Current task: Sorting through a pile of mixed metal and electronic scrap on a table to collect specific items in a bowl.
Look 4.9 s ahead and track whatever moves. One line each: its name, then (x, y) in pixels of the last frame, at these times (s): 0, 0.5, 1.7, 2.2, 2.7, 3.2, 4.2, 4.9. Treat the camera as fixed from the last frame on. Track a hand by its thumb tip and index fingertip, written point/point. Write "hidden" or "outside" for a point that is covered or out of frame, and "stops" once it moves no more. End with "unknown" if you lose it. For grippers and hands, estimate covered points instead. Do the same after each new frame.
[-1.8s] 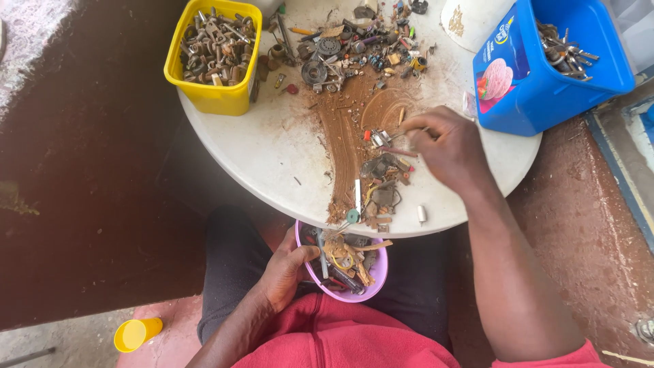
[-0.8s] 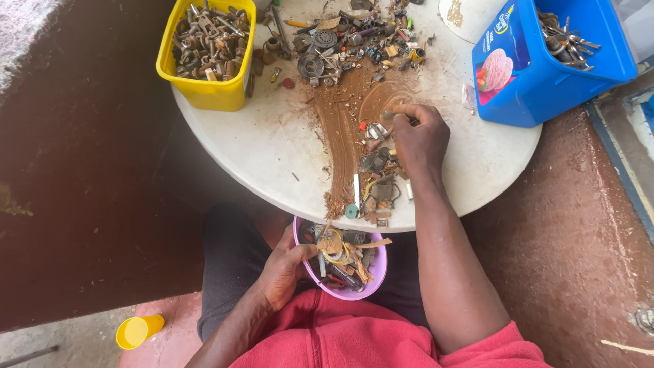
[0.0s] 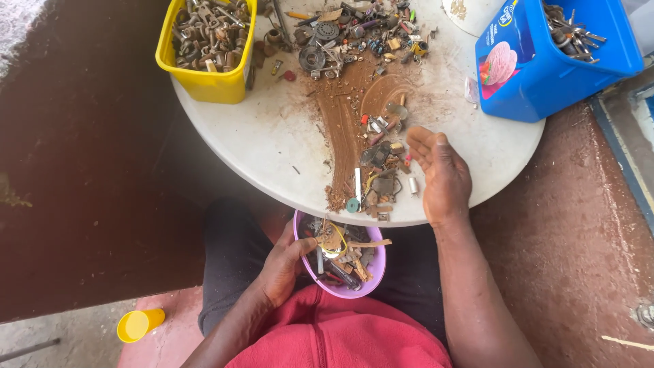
purple plastic bowl: (340, 257) (337, 254) (334, 253) (332, 254) (331, 256) (325, 257) (320, 257) (316, 253)
small heap of rusty scrap bits: (377, 181) (365, 180) (340, 189) (336, 210) (335, 241) hidden hidden hidden
left hand: (312, 243)/(315, 216) (311, 249)/(310, 211) (311, 243)/(304, 209) (310, 242)/(304, 208) (310, 246)/(302, 209) (311, 253)/(303, 210) (303, 243)/(300, 211) (297, 235)/(298, 211)
right hand: (443, 138)/(415, 130) (405, 137)/(373, 133) (387, 125)/(336, 132) (344, 156)/(304, 187) (343, 205)/(308, 223) (326, 276)/(321, 237) (340, 249)/(320, 237) (327, 261)/(323, 244)

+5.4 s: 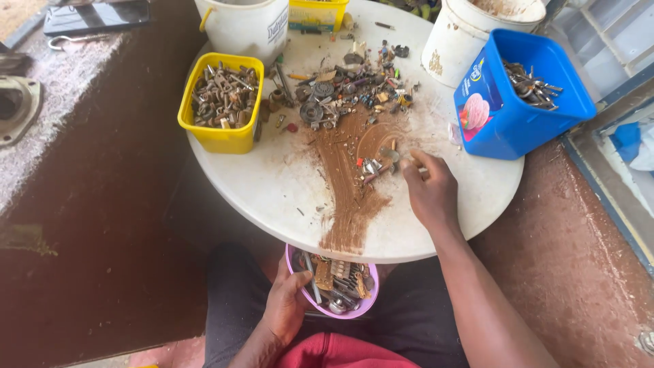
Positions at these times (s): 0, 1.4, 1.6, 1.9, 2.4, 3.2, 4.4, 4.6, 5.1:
purple plastic bowl: (332, 283) (292, 281) (306, 285) (328, 292) (331, 285) stops
heap of mixed metal and electronic scrap: (380, 90) (380, 90) (381, 87) (379, 93) (378, 137) (340, 197) stops
bright green plastic piece: hidden hidden hidden hidden (391, 122) (363, 199) stops
shiny metal cylinder: hidden hidden hidden hidden (403, 156) (354, 226) stops
left hand: (310, 276)/(303, 245) (304, 288)/(290, 254) unknown
right hand: (406, 163)/(410, 150) (413, 41)/(413, 35) (387, 53)/(380, 49) (379, 74)/(364, 75) (375, 104)/(354, 108) (404, 98)/(381, 99) (415, 159)/(385, 156) (420, 167)/(398, 158) (395, 173)/(365, 170)

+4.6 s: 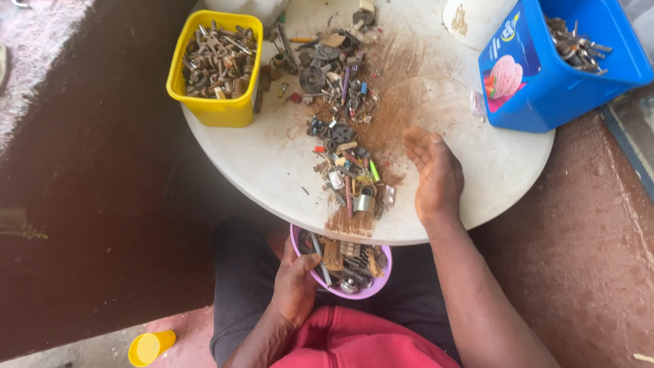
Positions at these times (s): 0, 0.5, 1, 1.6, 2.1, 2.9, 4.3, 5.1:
heap of mixed metal and electronic scrap: (350, 171) (350, 171) (350, 171) (350, 171) (350, 171) (350, 171) (350, 171) (330, 164)
bright green plastic piece: (374, 171) (374, 171) (374, 171) (374, 171) (374, 171) hidden (367, 268) (366, 267)
right hand: (435, 140)/(410, 130) (407, 147)/(374, 143) (385, 188)/(379, 184) (386, 186)/(380, 187) (393, 188)/(376, 172) (367, 175)/(352, 170) (377, 215)/(344, 213) (325, 141)/(319, 128)

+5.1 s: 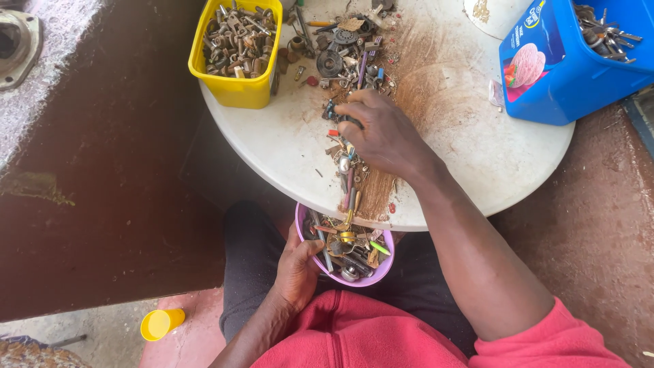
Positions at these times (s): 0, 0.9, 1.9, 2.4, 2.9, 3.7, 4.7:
heap of mixed metal and electronic scrap: (347, 145) (348, 173) (355, 165) (355, 165) (355, 165) (358, 180) (366, 178)
left hand: (320, 247)/(315, 214) (320, 246)/(314, 211) (323, 246)/(315, 208) (324, 247)/(317, 207) (319, 245)/(314, 207) (320, 238)/(318, 205) (320, 222)/(314, 196)
right hand: (343, 123)/(337, 111) (339, 160)/(327, 158) (366, 184)/(364, 186) (363, 135)/(361, 144) (300, 54)/(297, 62) (333, 172)/(322, 182) (388, 132)/(372, 135)

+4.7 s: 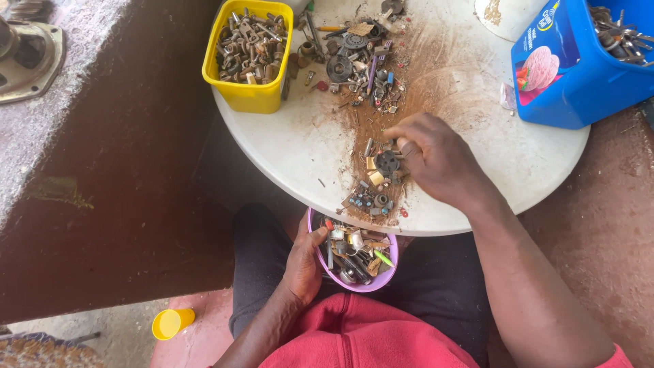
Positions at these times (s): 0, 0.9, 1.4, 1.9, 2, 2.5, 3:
heap of mixed metal and electronic scrap: (375, 182) (368, 189) (364, 196) (372, 193) (372, 193) (368, 198) (360, 204)
black plastic disc with holes: (387, 162) (387, 162) (387, 162) (387, 162) (387, 162) (367, 185) (363, 200)
right hand: (397, 136)/(382, 140) (346, 189)/(347, 186) (349, 186)/(346, 191) (428, 132)/(397, 131) (420, 129)/(385, 133) (369, 140)/(333, 166) (361, 153)/(328, 176)

